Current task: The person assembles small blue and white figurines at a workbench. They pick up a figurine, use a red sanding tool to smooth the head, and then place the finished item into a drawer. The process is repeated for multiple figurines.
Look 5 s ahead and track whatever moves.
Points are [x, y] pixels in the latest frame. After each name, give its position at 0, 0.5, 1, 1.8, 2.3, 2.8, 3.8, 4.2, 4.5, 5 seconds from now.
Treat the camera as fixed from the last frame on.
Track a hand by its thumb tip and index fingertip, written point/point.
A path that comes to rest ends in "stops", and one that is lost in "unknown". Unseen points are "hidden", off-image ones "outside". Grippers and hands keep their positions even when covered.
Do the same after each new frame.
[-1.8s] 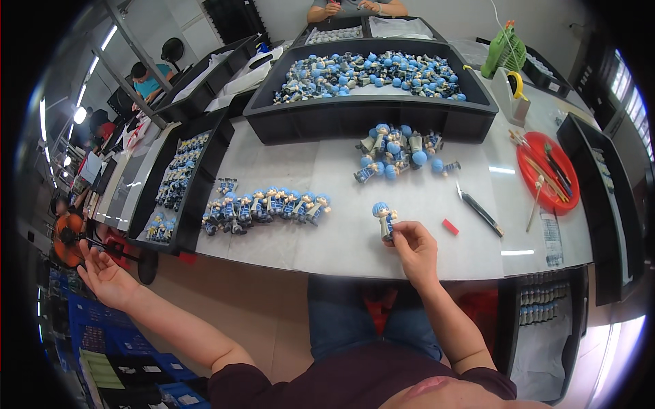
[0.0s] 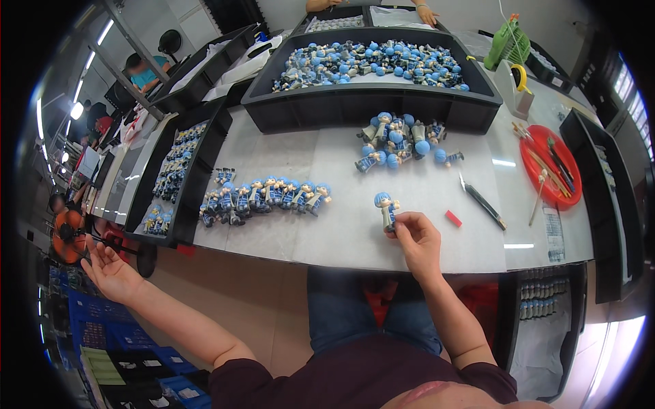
blue-haired figurine: hidden [387, 207] [387, 208] [387, 209] [386, 209] [382, 212] [383, 223] [456, 241] [573, 300] [556, 305]
left hand: [91, 257]/[83, 254] [89, 258]/[85, 247] [91, 257]/[92, 241] [107, 239]/[103, 228] [253, 191]/[247, 175] [366, 210]/[373, 191] [369, 221]/[369, 197] [336, 205]/[332, 177] [367, 215]/[369, 196] [366, 218]/[367, 201]

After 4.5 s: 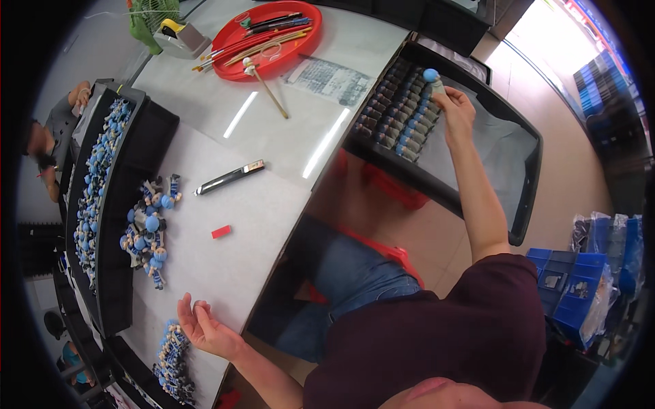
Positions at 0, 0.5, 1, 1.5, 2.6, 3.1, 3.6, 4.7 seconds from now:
left hand: [196, 309]/[179, 301] [200, 307]/[187, 299] [205, 305]/[192, 297] [208, 302]/[193, 296] unknown
right hand: [436, 93]/[441, 89] [439, 97]/[440, 92] [431, 93]/[439, 89] [413, 78]/[417, 63] [223, 281]/[199, 268] [222, 275]/[200, 261] [215, 279]/[194, 271] [216, 322]/[204, 317]

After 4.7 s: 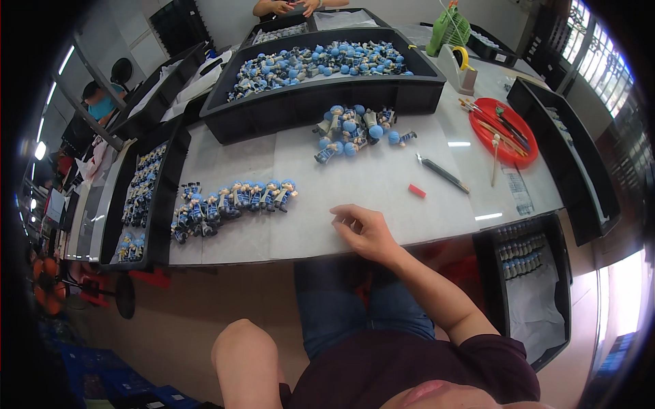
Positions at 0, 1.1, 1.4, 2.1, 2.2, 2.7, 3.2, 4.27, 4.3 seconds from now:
blue-haired figurine: [329, 152] [329, 152] [329, 152] [329, 152] [329, 152] [327, 156] [382, 187] stops
small red sanding block: [417, 191] [417, 191] [417, 191] [417, 191] [417, 191] [417, 191] [422, 180] [415, 176] [415, 175]
right hand: [338, 226]/[333, 213] [341, 221]/[339, 210] [343, 220]/[340, 211] [344, 227]/[338, 217] [345, 227]/[339, 216] [359, 218]/[355, 205] [424, 184]/[424, 177] [421, 172]/[414, 169] [421, 172]/[413, 169]

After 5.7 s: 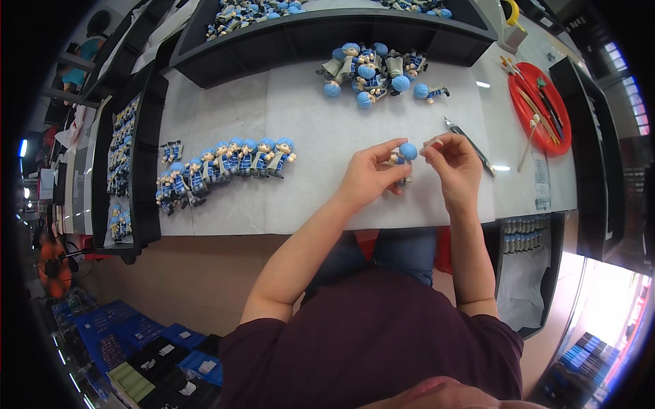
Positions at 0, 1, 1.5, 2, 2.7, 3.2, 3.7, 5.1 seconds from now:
small red sanding block: [432, 145] [439, 148] [422, 152] [424, 149] [416, 143] [420, 143] [422, 130] [414, 139]
right hand: [427, 150]/[435, 140] [435, 152]/[444, 133] [418, 157]/[431, 143] [419, 152]/[436, 143] [416, 145]/[436, 137] [419, 145]/[439, 136] [416, 138]/[437, 134] [412, 141]/[437, 138]

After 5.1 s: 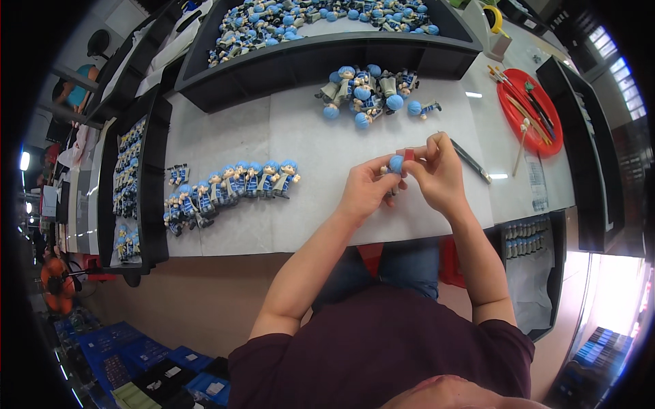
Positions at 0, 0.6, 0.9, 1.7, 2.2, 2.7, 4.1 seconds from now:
small red sanding block: [409, 155] [413, 149] [414, 145] [407, 150] [417, 140] [426, 150] [301, 193]
left hand: [399, 176]/[403, 156] [399, 176]/[403, 157] [397, 176]/[401, 157] [398, 178]/[404, 160] [397, 179]/[403, 162] [396, 174]/[401, 158] [392, 170]/[388, 152]
right hand: [408, 158]/[431, 153] [409, 154]/[431, 146] [408, 151]/[430, 145] [406, 153]/[429, 148] [414, 146]/[434, 138] [422, 156]/[425, 142] [303, 206]/[296, 168]

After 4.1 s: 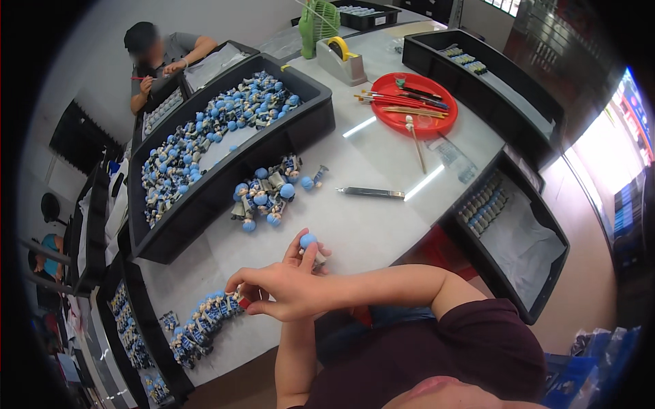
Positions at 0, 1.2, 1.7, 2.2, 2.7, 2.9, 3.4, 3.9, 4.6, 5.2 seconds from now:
small red sanding block: [245, 303] [318, 225] [319, 225] [316, 219] [315, 226] [317, 218] [318, 219] [309, 231] [316, 225] [320, 225]
left hand: [312, 245]/[305, 231] [324, 244]/[317, 228] [326, 246]/[319, 228] [326, 246]/[320, 230] [324, 244]/[317, 227] [324, 245]/[317, 226] [324, 245]/[318, 227] [317, 245]/[311, 230] [324, 245]/[317, 228] [327, 243]/[319, 226]
right hand: [252, 310]/[232, 288] [317, 231]/[313, 207] [318, 231]/[321, 210] [317, 226]/[323, 208] [316, 232]/[321, 218] [317, 225]/[324, 209] [318, 226]/[326, 210] [311, 238]/[316, 221] [316, 230]/[323, 215] [320, 231]/[327, 214]

